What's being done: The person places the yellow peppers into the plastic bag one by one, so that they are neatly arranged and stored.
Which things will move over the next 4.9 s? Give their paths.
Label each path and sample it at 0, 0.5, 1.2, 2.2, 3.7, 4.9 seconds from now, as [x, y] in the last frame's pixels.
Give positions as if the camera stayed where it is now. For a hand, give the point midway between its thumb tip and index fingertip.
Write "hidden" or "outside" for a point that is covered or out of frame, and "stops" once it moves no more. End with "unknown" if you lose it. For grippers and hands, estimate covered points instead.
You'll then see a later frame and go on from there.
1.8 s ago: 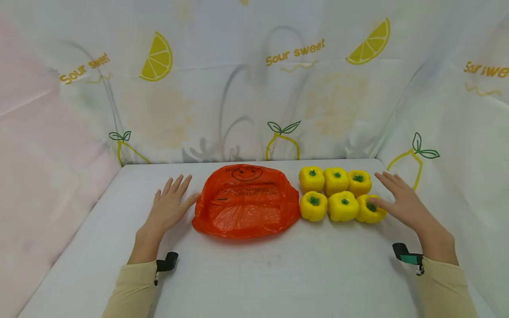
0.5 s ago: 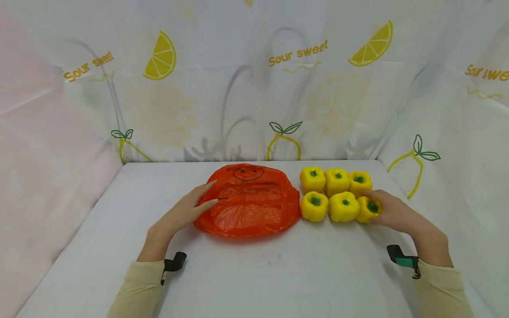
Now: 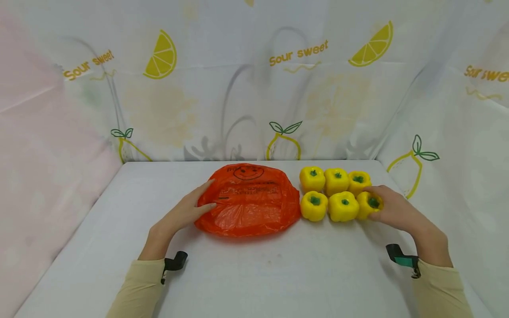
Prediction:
yellow bell pepper: [370, 206] [376, 195] [352, 180] [281, 188] [225, 189] [226, 190]
right hand: [361, 205] [367, 193] [344, 178] [274, 187] [219, 189] [262, 171]

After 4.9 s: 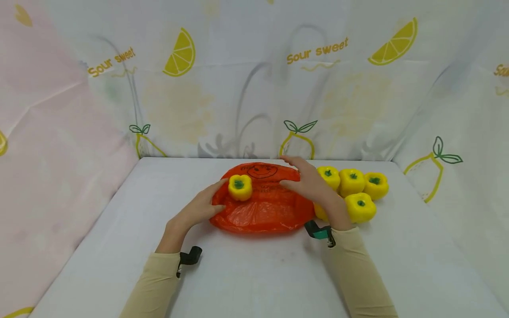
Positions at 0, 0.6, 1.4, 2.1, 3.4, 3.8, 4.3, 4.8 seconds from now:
yellow bell pepper: [360, 208] [360, 208] [360, 208] [360, 209] [343, 178] [314, 179] [288, 183] [265, 185]
right hand: [277, 169] [314, 166] [346, 185] [350, 205] [336, 172] [307, 174] [281, 179] [258, 182]

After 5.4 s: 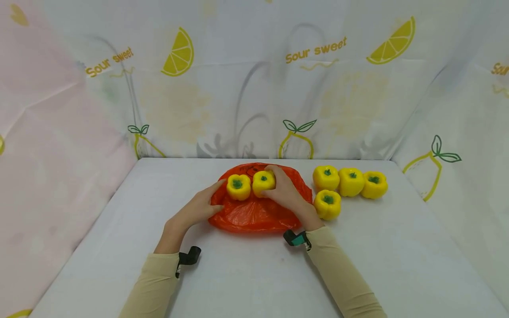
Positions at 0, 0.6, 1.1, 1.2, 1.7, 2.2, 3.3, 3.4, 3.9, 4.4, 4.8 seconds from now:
yellow bell pepper: [328, 205] [328, 205] [328, 205] [328, 205] [328, 205] [328, 205] [329, 206] [329, 206] [327, 203] [316, 191] [304, 183]
yellow bell pepper: [351, 182] [351, 182] [351, 182] [351, 182] [351, 182] [351, 182] [343, 162] [342, 161] stops
right hand: [259, 181] [260, 181] [268, 179] [270, 178] [283, 177] [302, 185] [320, 203] [320, 203] [320, 199] [311, 187] [298, 180]

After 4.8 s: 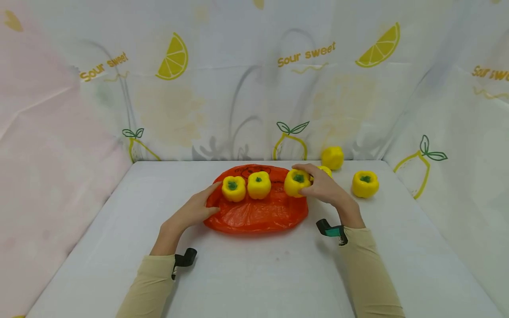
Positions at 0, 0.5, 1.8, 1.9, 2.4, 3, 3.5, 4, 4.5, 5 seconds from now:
yellow bell pepper: [297, 183] [285, 183] [280, 185] stops
yellow bell pepper: [365, 184] [365, 184] [365, 184] [365, 184] [365, 184] [365, 184] [365, 184] [363, 184] [360, 174] [344, 167]
right hand: [292, 180] [281, 181] [278, 182] [281, 181] [302, 171] [340, 163] [357, 174] [358, 180] [355, 170] [340, 163]

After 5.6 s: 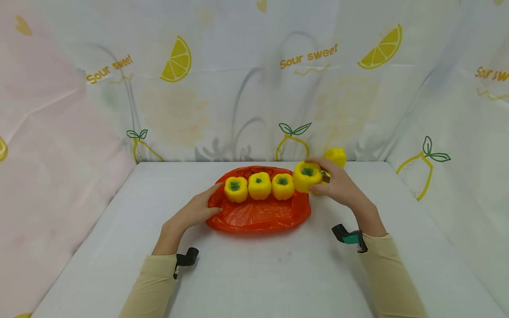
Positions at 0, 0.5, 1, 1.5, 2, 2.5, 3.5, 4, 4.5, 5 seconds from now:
yellow bell pepper: [307, 177] [271, 199] [248, 210] [236, 212] [232, 211] stops
right hand: [303, 175] [267, 198] [243, 210] [231, 212] [228, 213] [231, 209] [270, 177] [302, 164] [321, 167] [317, 175]

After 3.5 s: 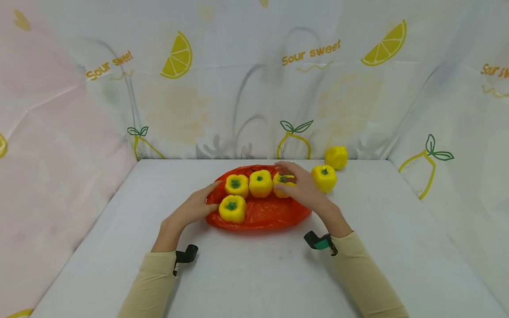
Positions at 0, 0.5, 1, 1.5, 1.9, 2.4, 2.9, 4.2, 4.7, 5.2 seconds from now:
yellow bell pepper: [324, 178] [324, 178] [324, 178] [319, 179] [318, 178] [320, 175] [315, 171] [263, 203] stops
right hand: [271, 175] [304, 162] [322, 165] [319, 174] [318, 173] [319, 171] [313, 167] [259, 201] stops

